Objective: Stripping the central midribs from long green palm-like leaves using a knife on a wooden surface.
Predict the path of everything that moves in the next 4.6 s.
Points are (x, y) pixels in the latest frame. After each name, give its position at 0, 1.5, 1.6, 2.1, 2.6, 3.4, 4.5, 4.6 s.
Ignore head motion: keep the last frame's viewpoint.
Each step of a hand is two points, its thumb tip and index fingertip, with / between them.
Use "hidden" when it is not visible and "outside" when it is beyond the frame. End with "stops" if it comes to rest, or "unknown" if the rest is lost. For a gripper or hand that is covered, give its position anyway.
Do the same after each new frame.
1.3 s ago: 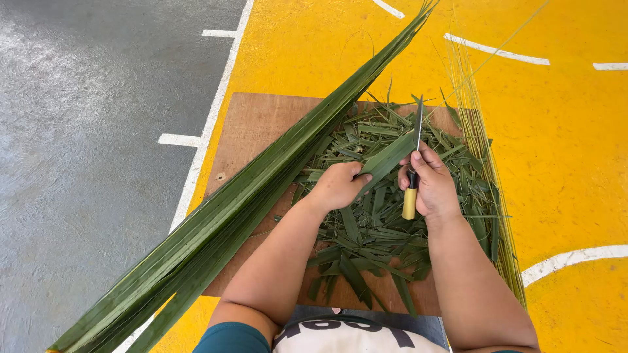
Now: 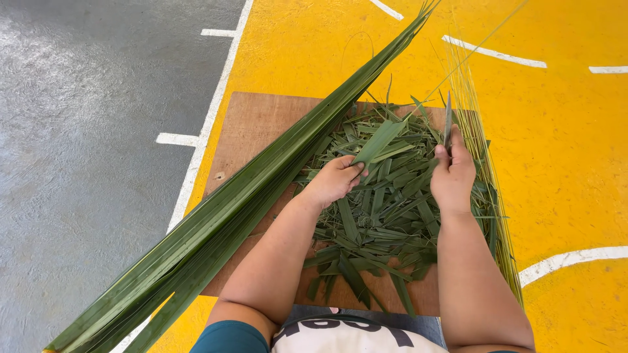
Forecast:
knife with yellow and black handle: (446, 145) (433, 148) (408, 173) (376, 174) (385, 165) (436, 152) (395, 159) (406, 153)
single palm leaf with thin midrib: (397, 126) (398, 127) (396, 125) (395, 125) (397, 124) (390, 119) (415, 136) (418, 137)
left hand: (362, 164)/(366, 174) (358, 162)/(353, 168) (361, 162)/(357, 168) (365, 162)/(364, 171) (369, 164)/(371, 175) (361, 161)/(369, 167) (364, 169)/(369, 158) (364, 170)/(369, 160)
right hand: (439, 149)/(454, 126) (428, 159)/(444, 127) (406, 167)/(430, 134) (374, 182)/(373, 156) (381, 174)/(386, 147) (427, 155)/(441, 129) (389, 165)/(398, 148) (400, 160)/(410, 146)

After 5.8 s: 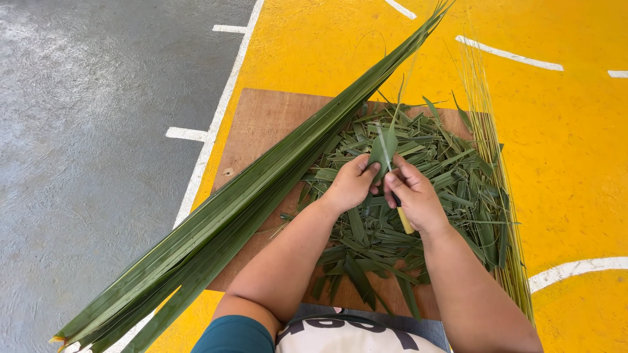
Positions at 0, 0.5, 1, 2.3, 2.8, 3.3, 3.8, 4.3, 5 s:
knife with yellow and black handle: (392, 178) (380, 176) (414, 149) (378, 172) (387, 168) (451, 147) (396, 182) (424, 164) (440, 158)
single palm leaf with thin midrib: (392, 126) (394, 128) (400, 140) (408, 129) (414, 139) (402, 125) (393, 124) (347, 123) (311, 179)
left hand: (379, 166)/(384, 167) (371, 163)/(377, 165) (378, 166)/(380, 175) (366, 168)/(362, 169) (374, 170)/(370, 173) (366, 160)/(360, 167) (378, 160)/(392, 148) (366, 161)/(345, 146) (377, 166)/(374, 152)
right hand: (389, 176)/(386, 152) (380, 185)/(379, 158) (410, 160)/(422, 133) (378, 183)/(381, 172) (385, 176)/(391, 167) (444, 149)/(452, 147) (377, 182)/(382, 171) (420, 164)/(425, 155) (435, 158)/(443, 147)

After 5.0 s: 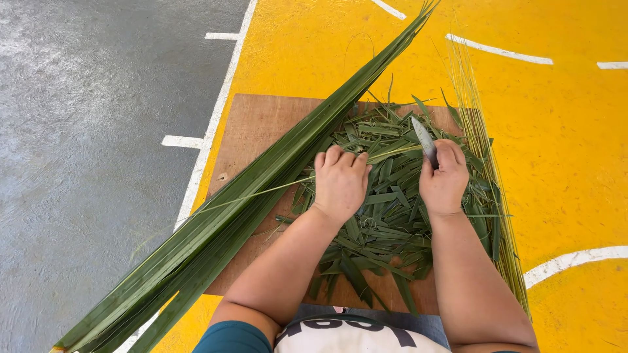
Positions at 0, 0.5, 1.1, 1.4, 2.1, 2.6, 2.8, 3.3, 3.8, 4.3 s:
knife with yellow and black handle: (432, 156) (388, 164) (395, 157) (399, 156) (449, 138) (394, 163) (392, 160) (416, 150) (433, 145) (373, 170)
single palm leaf with thin midrib: (304, 180) (294, 188) (294, 192) (295, 193) (294, 199) (287, 196) (287, 194) (282, 196) (273, 195) (270, 201)
left hand: (369, 166)/(366, 152) (352, 155)/(349, 152) (361, 165)/(363, 152) (364, 168)/(367, 159) (375, 177)/(372, 177) (363, 164)/(362, 158) (361, 164)/(363, 156) (359, 162)/(361, 152) (353, 157)/(353, 151) (351, 158)/(351, 150)
right hand: (427, 156)/(434, 145) (381, 168)/(387, 157) (391, 160)/(395, 156) (396, 157)/(399, 155) (442, 141)/(442, 144) (392, 165)/(394, 160) (389, 164)/(392, 160) (414, 151)/(417, 150) (432, 145)/(435, 148) (369, 179)/(373, 153)

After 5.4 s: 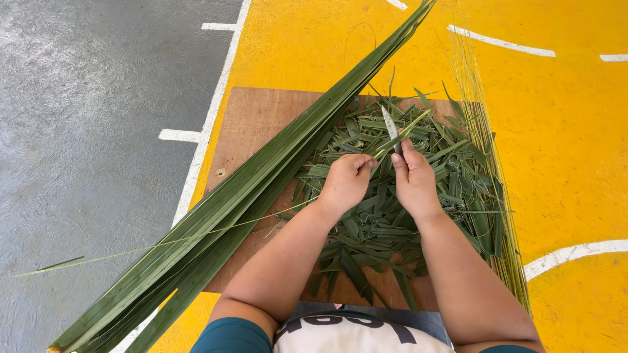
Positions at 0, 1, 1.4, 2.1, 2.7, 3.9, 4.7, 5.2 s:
knife with yellow and black handle: (397, 147) (444, 147) (387, 164) (431, 145) (395, 160) (411, 167) (395, 170) (374, 168)
single palm leaf with thin midrib: (270, 216) (271, 213) (271, 216) (271, 212) (266, 208) (293, 140) (343, 96) (404, 88)
left hand: (368, 164)/(373, 163) (363, 165)/(367, 169) (361, 162)/(366, 160) (369, 171)/(375, 167) (360, 162)/(365, 159) (360, 163)/(365, 153) (357, 149)/(364, 150) (364, 158)/(371, 156)
right hand: (394, 156)/(401, 136) (440, 141)/(444, 132) (383, 169)/(403, 137) (426, 143)/(428, 135) (390, 163)/(432, 131) (404, 169)/(409, 162) (378, 178)/(383, 157) (372, 181)/(377, 145)

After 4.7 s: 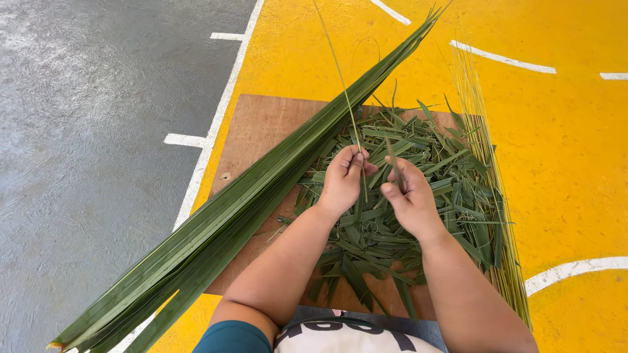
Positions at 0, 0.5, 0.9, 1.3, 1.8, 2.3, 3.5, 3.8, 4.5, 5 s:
knife with yellow and black handle: (398, 176) (378, 174) (391, 169) (434, 158) (449, 155) (410, 178) (438, 160) (450, 161) (418, 167) (394, 169)
single palm leaf with thin midrib: (348, 103) (408, 97) (431, 97) (469, 103) (481, 114) (432, 102) (485, 121) (512, 120) (473, 123) (461, 124)
left hand: (361, 156)/(368, 157) (367, 164)/(375, 162) (377, 171)/(382, 164) (383, 180)/(391, 176) (379, 178)/(388, 176) (371, 168)/(378, 167) (375, 185)/(383, 182) (379, 187)/(379, 168) (364, 212)/(374, 200) (382, 170)/(386, 164)
right hand: (381, 184)/(386, 164) (375, 187)/(381, 152) (386, 178)/(390, 147) (428, 156)/(435, 132) (444, 153)/(453, 127) (407, 171)/(407, 145) (443, 150)/(428, 142) (456, 149)/(439, 145) (417, 159)/(405, 157) (387, 174)/(392, 148)

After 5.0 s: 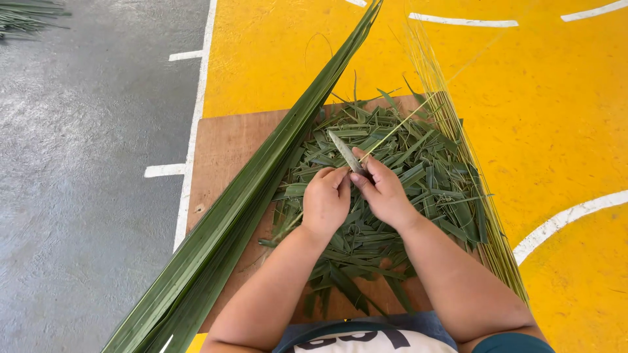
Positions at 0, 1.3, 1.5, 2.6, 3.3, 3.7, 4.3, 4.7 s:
knife with yellow and black handle: (359, 171) (393, 146) (365, 154) (352, 170) (380, 152) (388, 150) (420, 135) (444, 130)
single palm leaf with thin midrib: (412, 113) (416, 115) (392, 117) (375, 110) (391, 110) (404, 99) (435, 93) (459, 96)
left hand: (346, 175)/(349, 169) (339, 178)/(343, 183) (350, 168)/(349, 161) (334, 168)/(336, 162) (342, 173)/(347, 167) (344, 173)/(349, 172) (346, 179)/(353, 183) (353, 195)/(360, 197)
right hand: (353, 178)/(353, 150) (388, 140)/(386, 129) (359, 155)/(355, 145) (349, 177)/(349, 141) (373, 153)/(374, 125) (382, 147)/(382, 122) (416, 128)/(419, 105) (447, 117)/(453, 96)

